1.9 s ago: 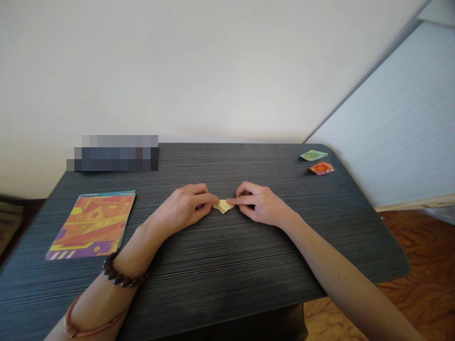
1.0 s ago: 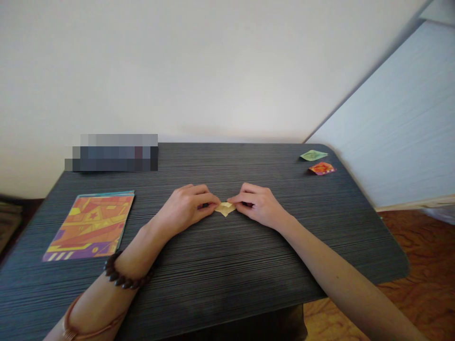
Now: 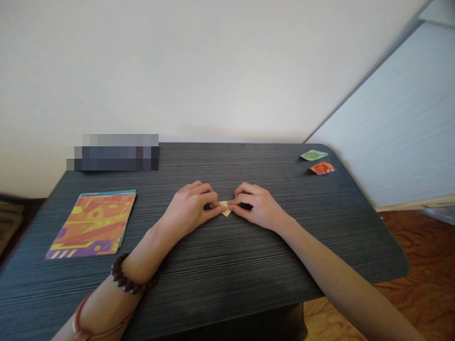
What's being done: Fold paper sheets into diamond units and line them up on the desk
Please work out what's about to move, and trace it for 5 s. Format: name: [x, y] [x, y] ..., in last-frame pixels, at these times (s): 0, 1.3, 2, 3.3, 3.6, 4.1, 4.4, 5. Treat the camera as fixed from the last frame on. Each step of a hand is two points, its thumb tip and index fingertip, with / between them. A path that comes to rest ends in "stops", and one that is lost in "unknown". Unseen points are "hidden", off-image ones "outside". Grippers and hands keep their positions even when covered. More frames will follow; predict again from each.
left hand: [224, 208]/[214, 209] [225, 206]/[226, 207] [222, 203]/[223, 205] [219, 206]/[221, 207] [216, 206]/[220, 205] [211, 203]/[223, 201] [220, 203]/[219, 205] [222, 200]/[224, 205]

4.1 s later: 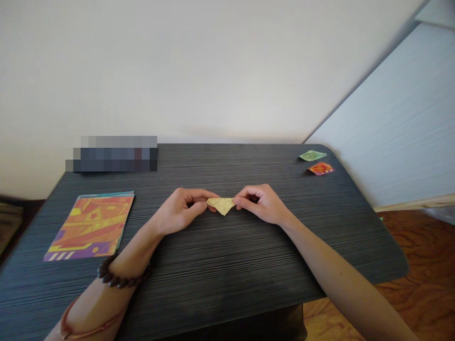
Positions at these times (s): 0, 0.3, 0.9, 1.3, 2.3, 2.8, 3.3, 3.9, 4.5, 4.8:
left hand: [209, 204]/[221, 202] [218, 205]/[217, 206] [220, 201]/[222, 206] [216, 201]/[226, 205] [217, 201]/[223, 218] [222, 209]/[225, 214] [227, 211]/[224, 212] [218, 197]/[227, 194] [219, 197]/[222, 195] [223, 199]/[224, 193]
right hand: [235, 202]/[236, 207] [232, 204]/[232, 205] [233, 203]/[233, 209] [235, 202]/[236, 208] [236, 208]/[236, 219] [232, 209]/[240, 218] [232, 208]/[239, 217] [235, 202]/[238, 212] [236, 202]/[234, 217] [227, 214]/[232, 220]

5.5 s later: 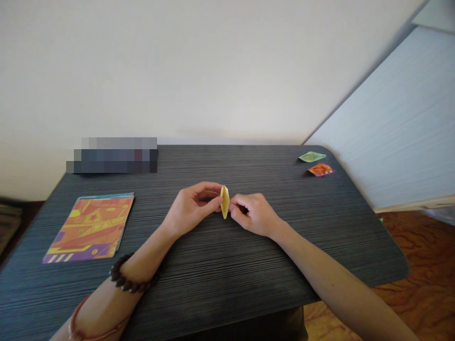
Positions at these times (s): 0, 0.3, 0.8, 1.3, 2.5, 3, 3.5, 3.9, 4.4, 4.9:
left hand: [224, 200]/[224, 190] [223, 200]/[223, 190] [217, 196]/[216, 194] [213, 197]/[205, 206] [214, 196]/[205, 207] [217, 196]/[207, 205] [213, 199]/[212, 203] [216, 199]/[211, 203] [216, 200]/[207, 209] [216, 203]/[222, 198]
right hand: [230, 208]/[233, 214] [231, 201]/[236, 205] [230, 200]/[232, 207] [232, 199]/[236, 206] [230, 204]/[232, 210] [229, 202]/[233, 208] [228, 203]/[230, 207] [229, 201]/[234, 208] [228, 203]/[233, 210] [229, 201]/[232, 205]

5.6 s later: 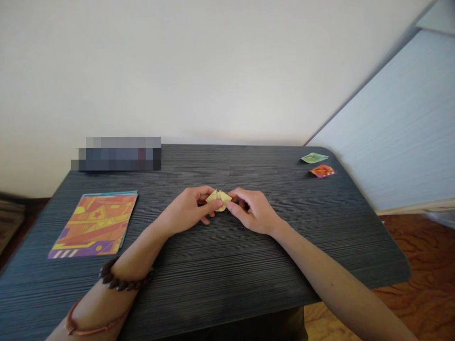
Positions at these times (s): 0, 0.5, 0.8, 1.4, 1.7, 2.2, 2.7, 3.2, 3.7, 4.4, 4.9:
yellow folded origami paper: [220, 200] [221, 202] [222, 203] [224, 205] [223, 203] [224, 203] [224, 203] [226, 206] [225, 207] [227, 195] [225, 184]
left hand: [224, 205]/[222, 205] [223, 197]/[224, 194] [223, 196]/[222, 200] [227, 209]/[225, 203] [228, 209]/[223, 211] [229, 209]/[222, 213] [228, 213]/[224, 218] [224, 200]/[222, 203] [224, 202]/[224, 203] [218, 188]/[219, 188] [208, 178]/[208, 180]
right hand: [229, 206]/[227, 203] [228, 203]/[229, 203] [228, 204]/[230, 204] [230, 199]/[229, 204] [231, 198]/[229, 203] [231, 198]/[232, 206] [231, 199]/[229, 203] [229, 200]/[231, 203] [228, 202]/[229, 205] [236, 193]/[235, 193] [244, 184]/[241, 184]

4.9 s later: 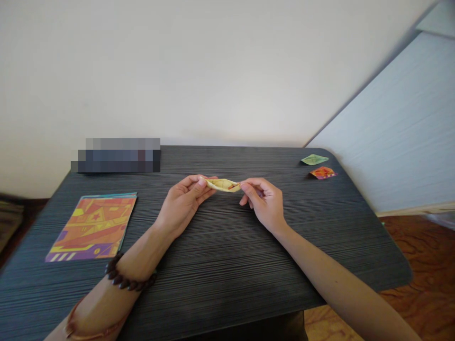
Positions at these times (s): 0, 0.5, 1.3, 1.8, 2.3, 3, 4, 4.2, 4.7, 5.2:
yellow folded origami paper: [225, 186] [224, 189] [225, 194] [222, 198] [223, 200] [224, 204] [225, 203] [225, 202] [226, 202] [225, 196]
left hand: [207, 180]/[208, 182] [222, 204]/[217, 186] [217, 195]/[213, 198] [220, 203]/[220, 191] [221, 202]/[220, 197] [219, 202]/[222, 202] [221, 203]/[221, 204] [222, 205]/[220, 205] [220, 206]/[219, 200] [217, 199]/[213, 192]
right hand: [244, 186]/[241, 185] [242, 191]/[241, 189] [234, 196]/[233, 197] [230, 206]/[234, 204] [230, 203]/[238, 199] [231, 202]/[230, 201] [229, 203]/[233, 203] [229, 203]/[233, 204] [235, 203]/[237, 199] [238, 199]/[239, 190]

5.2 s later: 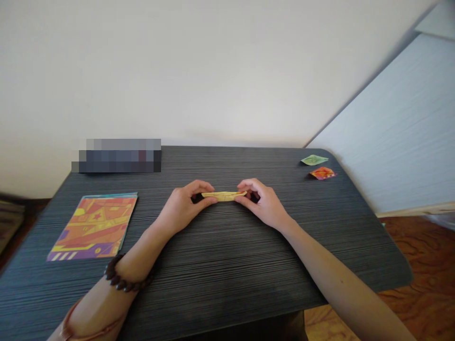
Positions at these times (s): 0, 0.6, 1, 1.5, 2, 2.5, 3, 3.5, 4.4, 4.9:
yellow folded origami paper: [225, 196] [224, 197] [222, 202] [224, 203] [224, 206] [224, 207] [223, 209] [225, 209] stops
left hand: [216, 199]/[213, 192] [216, 199]/[216, 195] [220, 206]/[222, 202] [221, 204]/[224, 205] [222, 205]/[224, 211] [223, 208]/[222, 209] [220, 207]/[222, 209] [218, 207]/[223, 207] [220, 210]/[221, 210] [221, 210]/[221, 212]
right hand: [238, 200]/[239, 190] [237, 197]/[237, 196] [231, 207]/[231, 204] [229, 207]/[232, 207] [230, 207]/[231, 213] [229, 212]/[232, 214] [233, 206]/[239, 217] [235, 203]/[240, 204] [227, 218]/[235, 213] [232, 213]/[233, 214]

